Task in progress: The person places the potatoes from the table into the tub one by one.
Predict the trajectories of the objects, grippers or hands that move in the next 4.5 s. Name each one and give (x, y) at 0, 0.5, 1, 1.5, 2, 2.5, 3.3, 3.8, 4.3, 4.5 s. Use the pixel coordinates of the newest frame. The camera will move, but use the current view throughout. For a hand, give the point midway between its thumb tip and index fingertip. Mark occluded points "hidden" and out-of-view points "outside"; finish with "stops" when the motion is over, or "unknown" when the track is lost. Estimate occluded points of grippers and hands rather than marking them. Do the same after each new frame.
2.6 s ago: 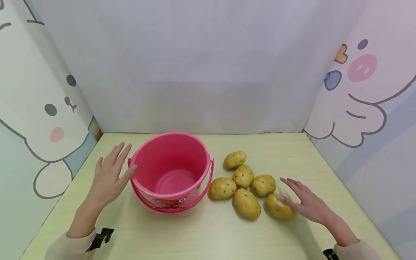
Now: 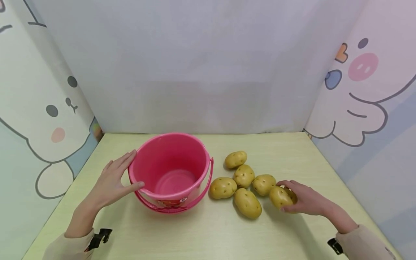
yellow potato: (283, 198) (281, 187) (278, 175) (272, 163) (263, 152) (253, 140) (218, 130) (195, 129) (171, 134) (166, 137)
right hand: (281, 201) (279, 190) (276, 179) (269, 167) (261, 156) (250, 144) (214, 133) (191, 134) (167, 138) (162, 140)

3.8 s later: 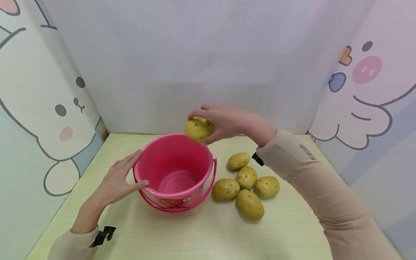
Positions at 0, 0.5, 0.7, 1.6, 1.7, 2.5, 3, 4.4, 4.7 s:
yellow potato: (200, 129) (176, 134) (171, 136) (168, 148) (168, 149) (175, 189) stops
right hand: (195, 134) (172, 138) (167, 140) (159, 150) (159, 153) (164, 154) (174, 144) (224, 147) (230, 152)

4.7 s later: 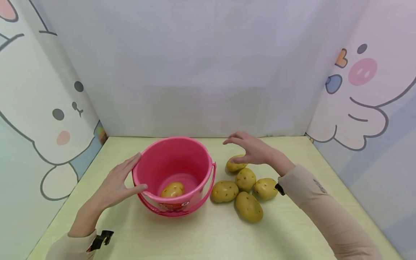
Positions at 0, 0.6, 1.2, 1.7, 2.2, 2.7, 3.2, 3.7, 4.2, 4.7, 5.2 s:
right hand: (228, 154) (238, 160) (250, 171) (257, 182) (262, 190) (263, 193) (261, 193) (260, 191) (262, 191) (264, 187) (262, 187)

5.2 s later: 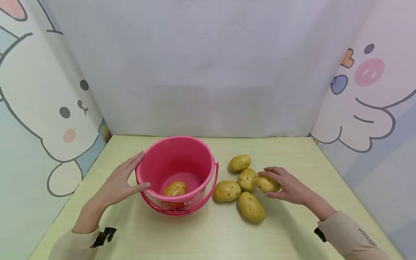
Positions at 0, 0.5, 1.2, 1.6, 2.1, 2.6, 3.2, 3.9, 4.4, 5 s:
yellow potato: (268, 183) (268, 183) (264, 178) (261, 173) (257, 169) (254, 165) (248, 159) (236, 152) (223, 150) (207, 145)
right hand: (264, 187) (262, 188) (259, 184) (256, 179) (251, 174) (248, 170) (242, 165) (229, 159) (215, 157) (198, 151)

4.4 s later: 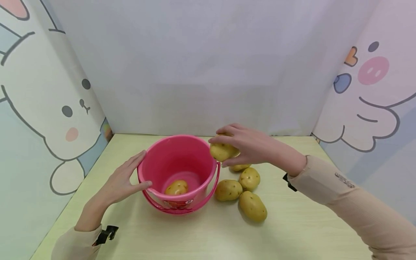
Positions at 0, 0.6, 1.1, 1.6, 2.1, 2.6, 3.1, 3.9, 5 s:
yellow potato: (224, 149) (208, 144) (197, 138) (185, 137) (176, 139) (174, 144) (173, 150) (185, 173) (185, 173)
right hand: (216, 157) (200, 151) (189, 144) (178, 143) (168, 143) (164, 148) (163, 154) (167, 151) (191, 142)

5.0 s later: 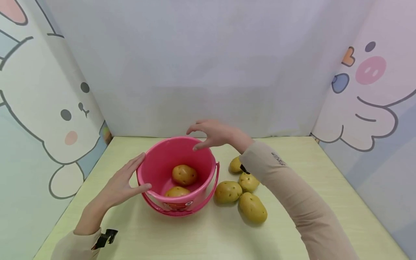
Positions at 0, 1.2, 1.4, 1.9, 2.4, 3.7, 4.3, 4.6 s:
right hand: (190, 143) (221, 146) (224, 149) (230, 153) (231, 157) (232, 164) stops

